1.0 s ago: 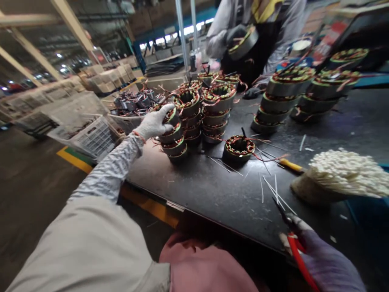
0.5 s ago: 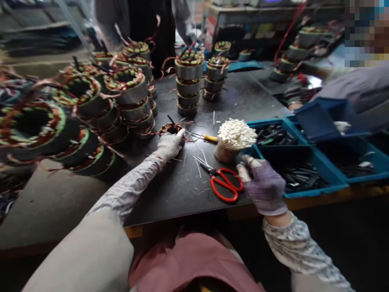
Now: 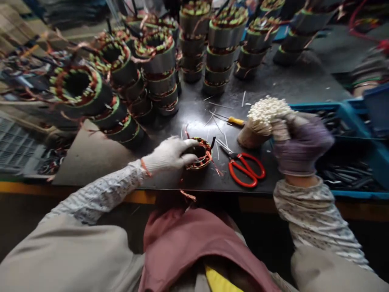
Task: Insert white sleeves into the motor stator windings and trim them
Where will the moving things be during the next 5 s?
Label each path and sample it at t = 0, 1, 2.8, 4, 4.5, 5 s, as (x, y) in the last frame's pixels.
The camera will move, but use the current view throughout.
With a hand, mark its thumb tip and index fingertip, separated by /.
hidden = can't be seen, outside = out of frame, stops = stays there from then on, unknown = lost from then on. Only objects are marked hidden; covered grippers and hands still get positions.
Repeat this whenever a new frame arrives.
copper-wound motor stator: (198, 154) (196, 158) (199, 154) (199, 164) (207, 158) (206, 158)
thin white sleeve: hidden (202, 191) hidden (239, 184) (251, 160) (251, 159)
thin white sleeve: hidden hidden hidden hidden (220, 189) (211, 179)
left hand: (195, 160)/(201, 150) (196, 174)/(202, 159) (201, 176)/(209, 169) (189, 172)/(203, 173) (205, 172)/(214, 165) (205, 171)/(210, 156)
right hand: (276, 119)/(275, 117) (213, 221)/(204, 218) (224, 149)/(224, 164) (278, 113)/(272, 116) (231, 229)/(227, 229) (214, 193)/(213, 186)

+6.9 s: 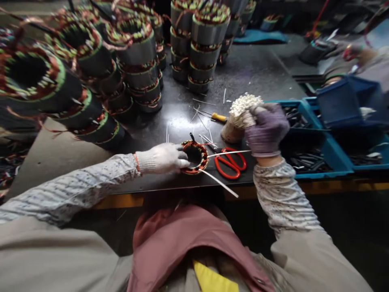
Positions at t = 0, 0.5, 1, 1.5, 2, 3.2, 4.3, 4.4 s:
copper-wound motor stator: (193, 157) (193, 154) (195, 153) (194, 151) (194, 152) (194, 154) (185, 157) (185, 156)
thin white sleeve: (229, 152) (220, 131) (222, 121) (221, 120) (219, 123) (221, 118) (198, 114) (196, 120)
thin white sleeve: (219, 182) (231, 152) (233, 144) (233, 146) (235, 149) hidden (218, 132) (218, 133)
thin white sleeve: hidden (218, 172) (201, 184) (198, 173) (199, 174) hidden (216, 170) (216, 177)
left hand: (182, 168)/(189, 166) (188, 166)/(196, 163) (194, 168)/(200, 157) (195, 165)/(196, 153) (197, 166)/(202, 164) (190, 171)/(196, 164) (179, 176)/(178, 151) (187, 178)/(186, 155)
right hand: (249, 110)/(250, 112) (232, 196)/(225, 192) (210, 214)/(205, 210) (201, 179)/(201, 178) (196, 175)/(196, 178) (210, 153)/(213, 170) (243, 152)/(241, 146) (232, 163)/(230, 153)

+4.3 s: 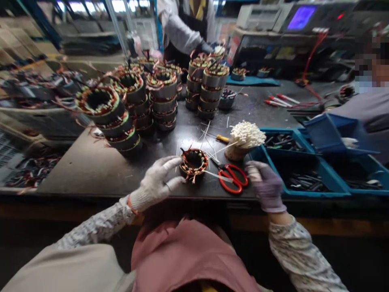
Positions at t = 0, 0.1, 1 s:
red-handled scissors: (229, 175) (226, 175) (221, 193)
left hand: (188, 179)/(188, 159) (194, 183)/(194, 164) (191, 180)/(198, 169)
right hand: (242, 166)/(241, 162) (234, 178)/(232, 169) (220, 188)/(217, 177)

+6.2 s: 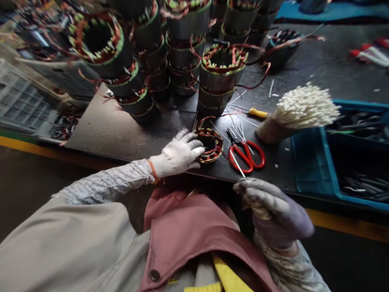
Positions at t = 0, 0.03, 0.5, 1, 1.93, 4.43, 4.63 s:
copper-wound motor stator: (207, 146) (207, 146) (209, 144) (210, 146) (211, 144) (220, 144) (223, 144)
thin white sleeve: (239, 166) (236, 160) (215, 181) (212, 165) (216, 163) (262, 166) (266, 163)
left hand: (195, 165)/(200, 151) (196, 165)/(201, 152) (208, 160)/(210, 157) (208, 155)/(212, 137) (215, 155)/(219, 155) (214, 156)/(223, 155) (215, 158)/(224, 148)
right hand: (249, 199)/(244, 191) (244, 202)/(239, 195) (225, 218)/(219, 217) (214, 174)/(213, 169) (214, 169)/(214, 170) unknown

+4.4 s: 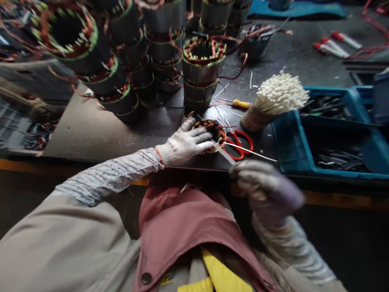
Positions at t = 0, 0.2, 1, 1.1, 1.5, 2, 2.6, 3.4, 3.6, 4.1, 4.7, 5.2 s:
thin white sleeve: (250, 152) (254, 149) (252, 145) (253, 146) (253, 146) (253, 145) (253, 144) (251, 145) (264, 150) (244, 135) (243, 120) (240, 115)
thin white sleeve: hidden (219, 167) (214, 166) (213, 165) (216, 166) (211, 157) (215, 149) (210, 164) (218, 164) (237, 165) (252, 149) (256, 134)
left hand: (205, 148)/(213, 146) (206, 150)/(215, 139) (209, 149)/(214, 141) (209, 149)/(214, 141) (209, 149)/(214, 140) (211, 148)/(214, 143) (212, 147)/(213, 149) (211, 146)/(216, 142) (209, 148)/(216, 149) (197, 154)/(204, 148) (198, 150)/(210, 148) (211, 155)/(216, 149)

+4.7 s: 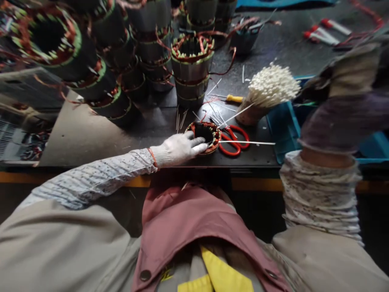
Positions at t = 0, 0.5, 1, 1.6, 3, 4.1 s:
thin white sleeve: (247, 143) (250, 128) (250, 129) (250, 129) (250, 130) (247, 136)
thin white sleeve: hidden (225, 158) (214, 166) (213, 167) (211, 157) (223, 150)
left hand: (194, 148)/(206, 145) (207, 152)/(212, 145) (206, 153)/(210, 143) (205, 152)/(211, 142) (208, 150)/(213, 149) (200, 156)/(205, 141)
right hand: (359, 46)/(352, 55) (237, 179)/(233, 173) (221, 195)/(215, 192) (221, 196)/(216, 192) (207, 158)/(207, 160) (254, 139)/(250, 137)

